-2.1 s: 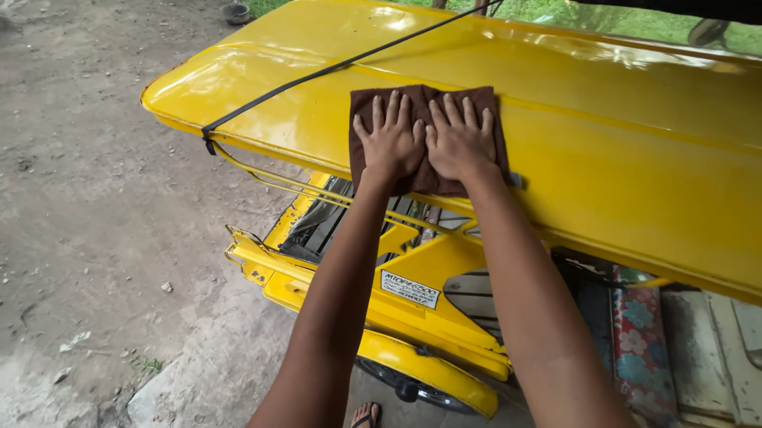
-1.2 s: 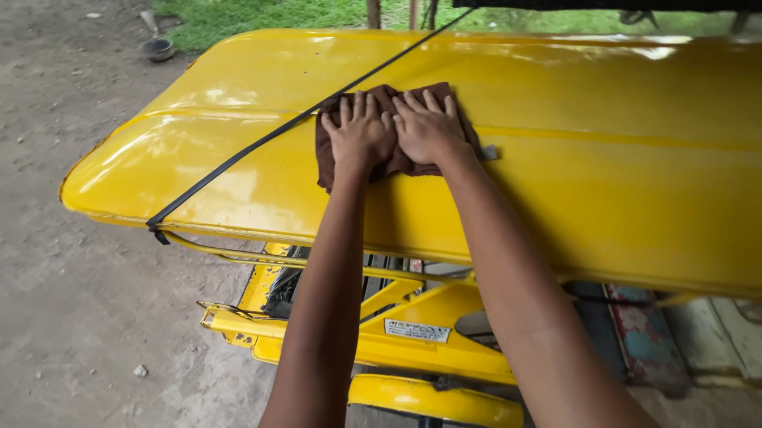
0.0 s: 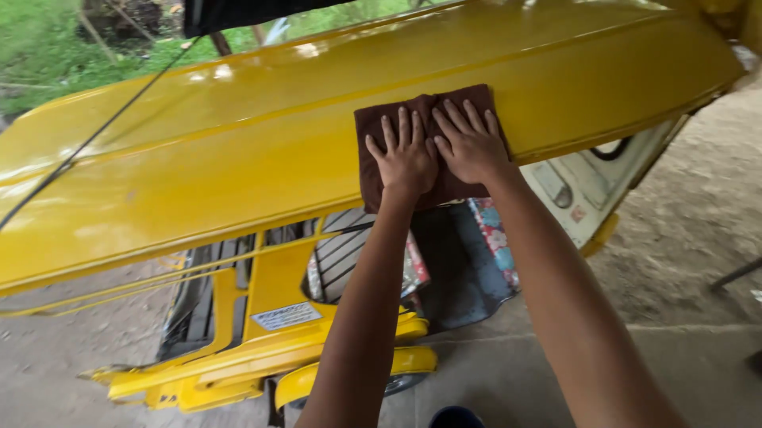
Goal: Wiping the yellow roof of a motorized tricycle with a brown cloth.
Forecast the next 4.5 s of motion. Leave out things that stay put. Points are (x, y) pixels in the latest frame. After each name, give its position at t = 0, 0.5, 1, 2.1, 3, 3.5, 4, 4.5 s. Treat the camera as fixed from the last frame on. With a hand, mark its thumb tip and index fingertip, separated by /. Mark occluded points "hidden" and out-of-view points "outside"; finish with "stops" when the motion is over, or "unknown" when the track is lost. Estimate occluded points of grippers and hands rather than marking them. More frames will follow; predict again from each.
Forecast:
brown cloth: (431, 147) (463, 118) (456, 115) (491, 70) (530, 24) (523, 68) (515, 66) (500, 28)
left hand: (431, 141)/(414, 111) (463, 105)/(448, 79) (457, 100)/(437, 74) (498, 56)/(477, 44) (536, 16)/(507, 4) (532, 59)/(502, 45) (526, 53)/(496, 40) (507, 16)/(480, 2)
right hand: (437, 143)/(436, 112) (468, 105)/(471, 76) (464, 96)/(467, 72) (501, 56)/(499, 40) (544, 7)/outside (537, 53)/(530, 35) (525, 49)/(519, 34) (509, 12)/outside

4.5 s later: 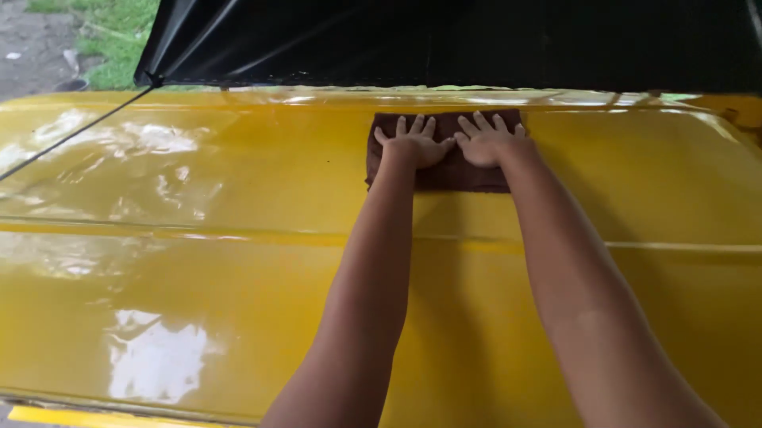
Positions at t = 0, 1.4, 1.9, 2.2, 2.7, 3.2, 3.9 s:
brown cloth: (449, 151) (453, 222) (451, 170) (449, 151) (448, 159) (430, 217) (427, 185)
left hand: (451, 142)/(430, 117) (457, 223)/(437, 188) (455, 166)/(434, 138) (454, 145)/(433, 122) (452, 152)/(431, 127) (433, 216)/(411, 184) (432, 184)/(410, 154)
right hand: (459, 137)/(464, 115) (459, 206)/(467, 179) (461, 156)/(465, 133) (458, 135)/(460, 112) (456, 146)/(459, 122) (436, 205)/(445, 179) (436, 170)/(441, 147)

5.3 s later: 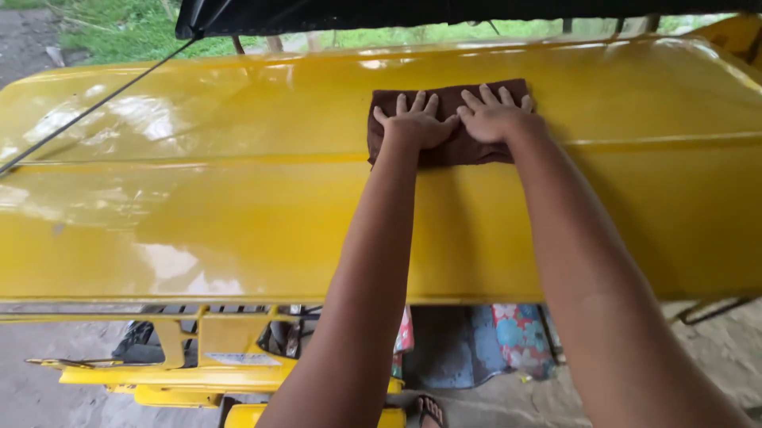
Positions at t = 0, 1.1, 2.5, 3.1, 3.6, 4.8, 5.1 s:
brown cloth: (452, 124) (475, 60) (424, 138) (447, 77) (452, 65) (445, 124) (447, 100)
left hand: (459, 121)/(434, 95) (482, 49)/(461, 30) (429, 134)/(409, 106) (452, 69)/(429, 47) (458, 58)/(433, 37) (453, 124)/(429, 95) (456, 95)/(433, 70)
right hand: (460, 111)/(466, 89) (486, 40)/(487, 21) (429, 125)/(437, 103) (453, 63)/(456, 42) (461, 49)/(461, 29) (452, 113)/(459, 92) (456, 83)/(460, 63)

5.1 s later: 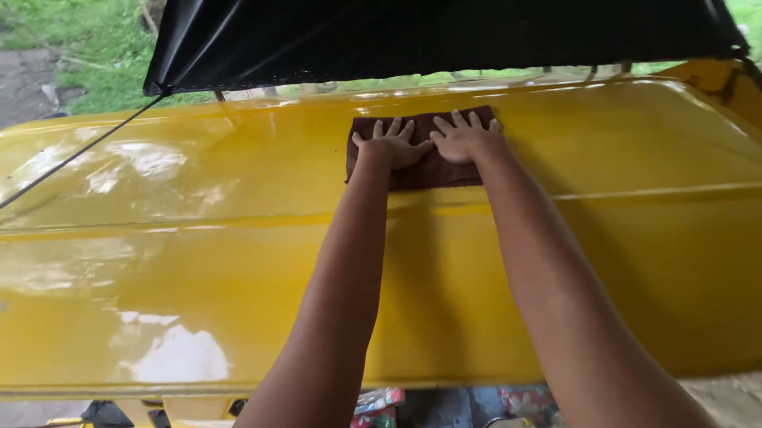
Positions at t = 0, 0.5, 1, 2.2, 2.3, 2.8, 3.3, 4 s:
brown cloth: (425, 150) (429, 114) (427, 133) (412, 150) (419, 140) (424, 125) (415, 172) (427, 239)
left hand: (433, 146)/(411, 121) (438, 108)/(414, 85) (437, 128)/(413, 106) (416, 147)/(397, 121) (423, 136)/(403, 112) (428, 118)/(407, 94) (417, 171)/(395, 142) (433, 239)/(406, 197)
right hand: (433, 133)/(437, 114) (438, 99)/(440, 79) (436, 118)/(440, 99) (419, 136)/(428, 116) (426, 125)/(432, 105) (433, 108)/(437, 87) (421, 158)/(430, 134) (441, 223)/(449, 194)

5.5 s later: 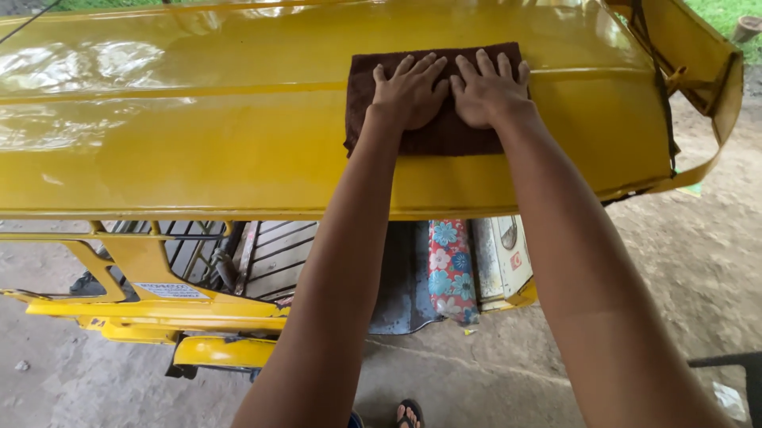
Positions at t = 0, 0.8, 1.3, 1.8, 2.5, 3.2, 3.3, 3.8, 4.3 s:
brown cloth: (438, 103) (443, 53) outside outside (435, 40) (434, 60) (437, 53) (445, 16) outside
left hand: (444, 85)/(440, 57) (451, 38)/(451, 18) outside outside (444, 26)/(446, 7) (445, 43)/(445, 23) (448, 38)/(449, 16) outside outside
right hand: (456, 78)/(462, 53) (459, 31)/(467, 10) outside outside (451, 24)/(462, 0) (451, 37)/(460, 13) (454, 31)/(463, 7) outside outside

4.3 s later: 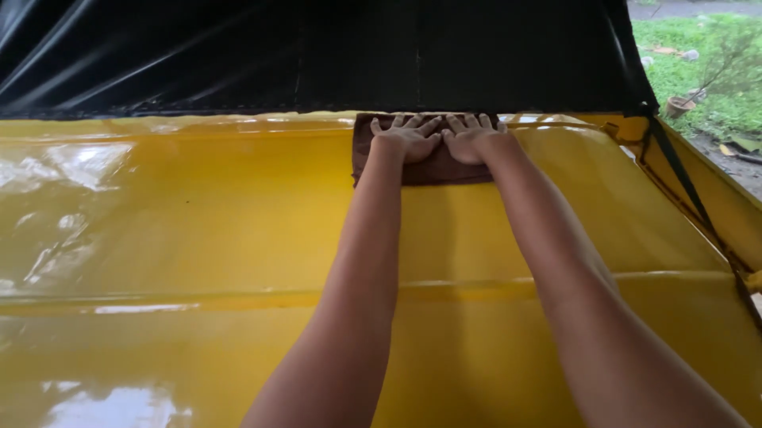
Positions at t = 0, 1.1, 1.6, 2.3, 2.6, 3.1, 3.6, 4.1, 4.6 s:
brown cloth: (431, 150) (419, 237) (427, 210) (433, 150) (435, 143) (432, 175) (419, 227) (429, 211) (436, 166)
left hand: (440, 136)/(436, 116) (430, 231)/(422, 201) (441, 201)/(433, 174) (444, 141)/(440, 119) (447, 132)/(442, 111) (444, 168)/(438, 144) (433, 224)/(425, 194) (440, 205)/(435, 177) (444, 158)/(441, 135)
right hand: (444, 131)/(452, 110) (434, 224)/(439, 192) (444, 196)/(449, 168) (450, 135)/(457, 112) (448, 130)/(457, 109) (448, 162)/(454, 138) (437, 214)/(443, 184) (447, 194)/(453, 166) (453, 153)/(459, 130)

